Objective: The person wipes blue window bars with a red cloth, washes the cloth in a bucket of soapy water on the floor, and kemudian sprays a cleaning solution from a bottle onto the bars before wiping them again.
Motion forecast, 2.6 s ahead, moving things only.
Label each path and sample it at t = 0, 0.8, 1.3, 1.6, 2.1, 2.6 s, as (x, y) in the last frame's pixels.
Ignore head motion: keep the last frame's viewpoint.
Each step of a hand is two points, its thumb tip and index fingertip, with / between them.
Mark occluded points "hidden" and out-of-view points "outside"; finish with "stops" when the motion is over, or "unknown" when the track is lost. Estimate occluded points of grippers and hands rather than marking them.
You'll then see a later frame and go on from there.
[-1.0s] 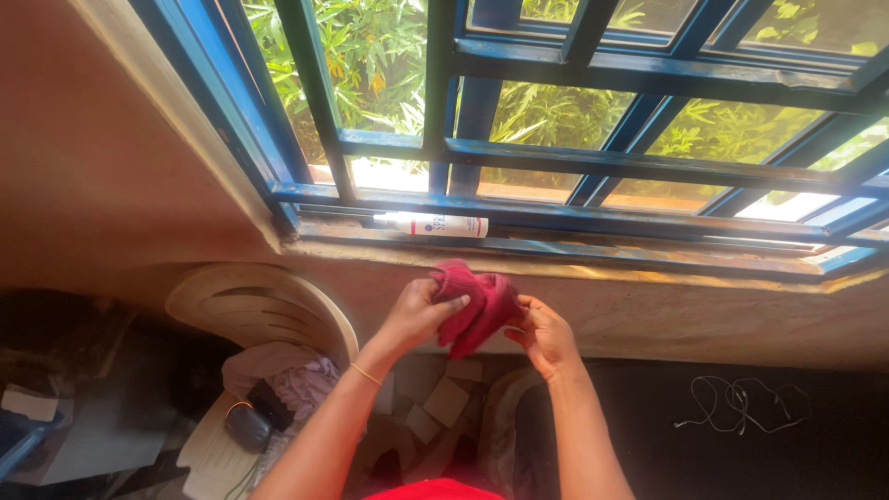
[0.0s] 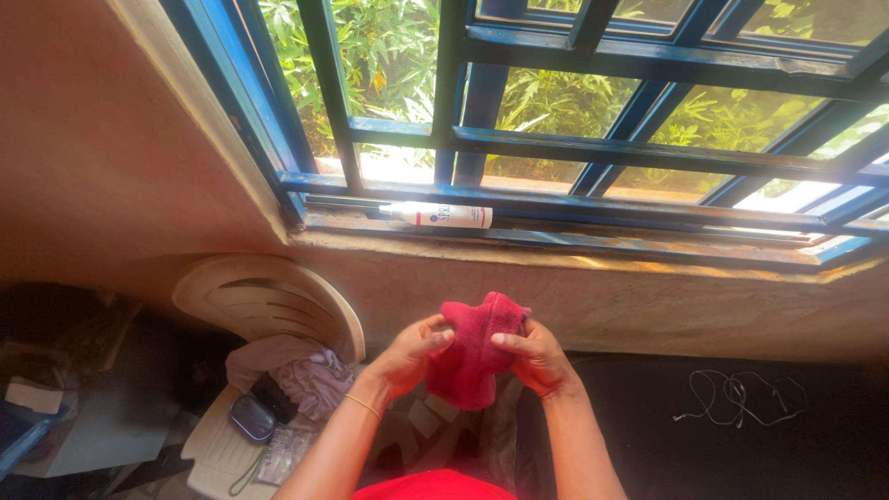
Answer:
red cloth: (475, 350) (474, 331) (470, 336) (506, 315) (522, 323) (515, 316)
white spray bottle: (438, 214) (438, 214) (438, 214) (438, 214) (435, 218) (416, 239)
left hand: (455, 331)/(468, 314) (445, 326)/(439, 314) (450, 281)/(447, 281) (412, 217)/(393, 223) (421, 207)/(390, 220) (386, 217)/(355, 208)
right hand: (498, 336)/(486, 314) (504, 338)/(500, 316) (486, 332)/(476, 308) (518, 317)/(514, 292) (535, 319)/(532, 295) (528, 308)/(524, 286)

